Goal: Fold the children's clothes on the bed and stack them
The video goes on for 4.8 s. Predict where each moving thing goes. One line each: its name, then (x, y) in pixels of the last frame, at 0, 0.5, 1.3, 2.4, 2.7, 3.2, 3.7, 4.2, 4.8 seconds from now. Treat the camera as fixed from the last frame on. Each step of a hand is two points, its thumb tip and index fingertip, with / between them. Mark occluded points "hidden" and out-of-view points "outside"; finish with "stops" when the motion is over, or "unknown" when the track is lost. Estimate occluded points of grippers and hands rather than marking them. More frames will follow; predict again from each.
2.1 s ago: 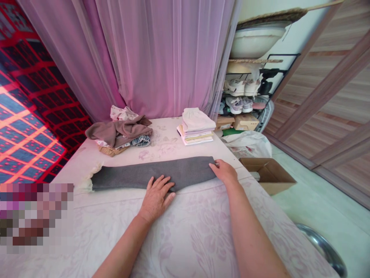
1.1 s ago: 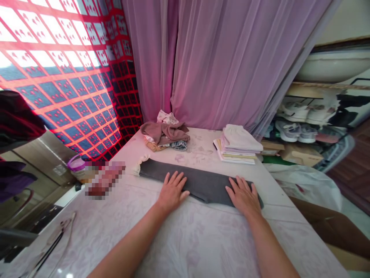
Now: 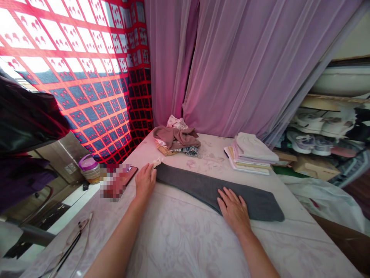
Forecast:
dark gray leggings with white ruffled cuffs: (207, 189) (207, 191) (208, 192) (208, 190) (212, 188) (220, 194) (233, 200) (225, 186) (239, 194)
left hand: (156, 171)/(155, 165) (151, 173)/(149, 168) (167, 174)/(164, 163) (157, 170)/(149, 172) (159, 172)/(152, 169) (183, 155)/(175, 146) (222, 175)/(222, 155) (193, 191)/(197, 175) (213, 198)/(213, 179)
right hand: (220, 199)/(218, 190) (220, 199)/(218, 191) (221, 199)/(219, 192) (221, 198)/(219, 191) (197, 203)/(194, 189) (205, 180)/(201, 174) (219, 161)/(219, 158) (235, 175)/(236, 165) (269, 193)/(276, 182)

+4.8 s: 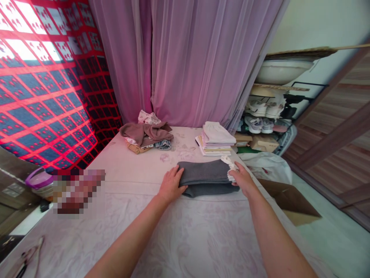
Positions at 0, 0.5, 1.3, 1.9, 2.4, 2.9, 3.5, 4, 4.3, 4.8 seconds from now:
dark gray leggings with white ruffled cuffs: (206, 178) (206, 180) (203, 181) (204, 182) (203, 181) (202, 182) stops
left hand: (185, 187)/(184, 169) (183, 191)/(185, 177) (188, 166)/(184, 168) (200, 169)/(199, 168) (191, 170)/(187, 170) (190, 177)/(186, 167) (181, 188)/(186, 187) (187, 177)/(189, 179) (196, 180)/(192, 169) (192, 178)/(189, 167)
right hand: (228, 171)/(234, 161) (231, 176)/(234, 166) (208, 179)/(206, 171) (208, 179)/(207, 171) (208, 179)/(206, 171) (208, 179)/(206, 171) (208, 179)/(206, 171) (205, 175)/(202, 169) (199, 176)/(201, 167) (205, 176)/(205, 168)

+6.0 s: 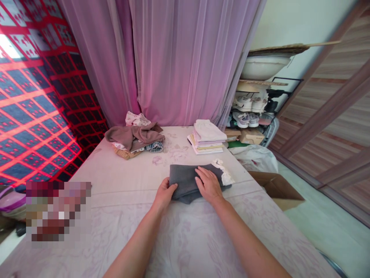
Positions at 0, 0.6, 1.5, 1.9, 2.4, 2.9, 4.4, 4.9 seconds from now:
dark gray leggings with white ruffled cuffs: (193, 181) (178, 175) (174, 133) (176, 176) (175, 180) (177, 179) (179, 142) (180, 146)
left hand: (177, 184)/(174, 181) (155, 176)/(160, 178) (162, 118)/(164, 116) (175, 199)/(174, 194) (172, 203)/(165, 184) (166, 181)/(163, 176) (183, 154)/(179, 152) (185, 144)/(179, 139)
right hand: (197, 178)/(194, 171) (166, 195)/(163, 180) (186, 121)/(185, 111) (197, 203)/(187, 196) (187, 203)/(187, 201) (190, 185)/(191, 179) (191, 162)/(189, 158) (193, 161)/(190, 158)

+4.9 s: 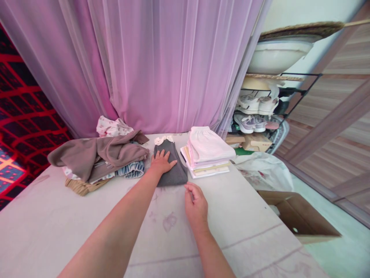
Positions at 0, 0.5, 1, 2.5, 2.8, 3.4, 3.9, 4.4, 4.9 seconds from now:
left hand: (177, 160)/(170, 152) (181, 163)/(178, 156) (146, 225)/(148, 205) (126, 258)/(129, 233) (115, 254)/(121, 235) (113, 259)/(123, 240) (114, 260)/(123, 240) (113, 261)/(122, 241) (112, 259)/(121, 242)
right hand: (189, 192)/(184, 187) (189, 191)/(184, 186) (188, 192)/(183, 188) (174, 230)/(167, 226) (177, 227)/(171, 224) (175, 231)/(171, 226) stops

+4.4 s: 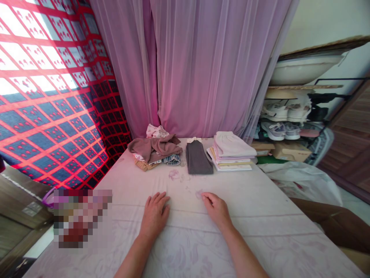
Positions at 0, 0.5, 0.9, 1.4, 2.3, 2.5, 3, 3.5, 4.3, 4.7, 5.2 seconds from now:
brown pants with flower decoration: (154, 148) (154, 148) (154, 148) (154, 148) (154, 148) (154, 148) (154, 148) (154, 143) (164, 176) (164, 176) (169, 182)
left hand: (167, 206)/(170, 199) (167, 204)/(170, 199) (167, 204)/(169, 199) (168, 204)/(170, 199) (154, 183)/(154, 173) (150, 170)/(149, 161) (152, 166)/(152, 157) (155, 149)/(152, 141) (135, 202)/(137, 195) stops
right hand: (205, 197)/(200, 196) (205, 196)/(200, 195) (206, 195)/(200, 193) (206, 196)/(200, 194) (206, 197)/(204, 196) (207, 197)/(204, 196) (206, 196)/(203, 195) (206, 195)/(203, 195) (205, 194)/(205, 189) (192, 175)/(192, 175) (209, 143)/(208, 141)

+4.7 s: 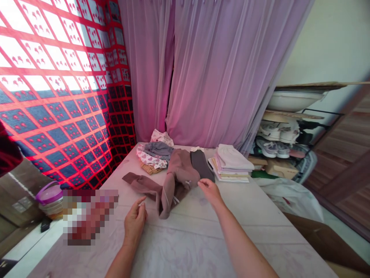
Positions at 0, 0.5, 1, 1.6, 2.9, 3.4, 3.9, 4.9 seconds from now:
brown pants with flower decoration: (172, 181) (179, 186) (181, 188) (195, 195) (185, 204) (183, 201) (188, 199) (213, 210)
left hand: (145, 202)/(146, 198) (144, 203)/(146, 197) (146, 203)/(147, 198) (146, 203)/(147, 198) (139, 200)/(135, 194) (137, 201)/(137, 195) (136, 199)/(138, 192) (166, 186)/(168, 184)
right hand: (198, 182)/(197, 182) (217, 154)/(215, 152) (223, 195)/(222, 188) (241, 172)/(239, 170) (184, 162)/(184, 163) (175, 163)/(173, 160) (216, 198)/(214, 194) (260, 209)/(259, 201)

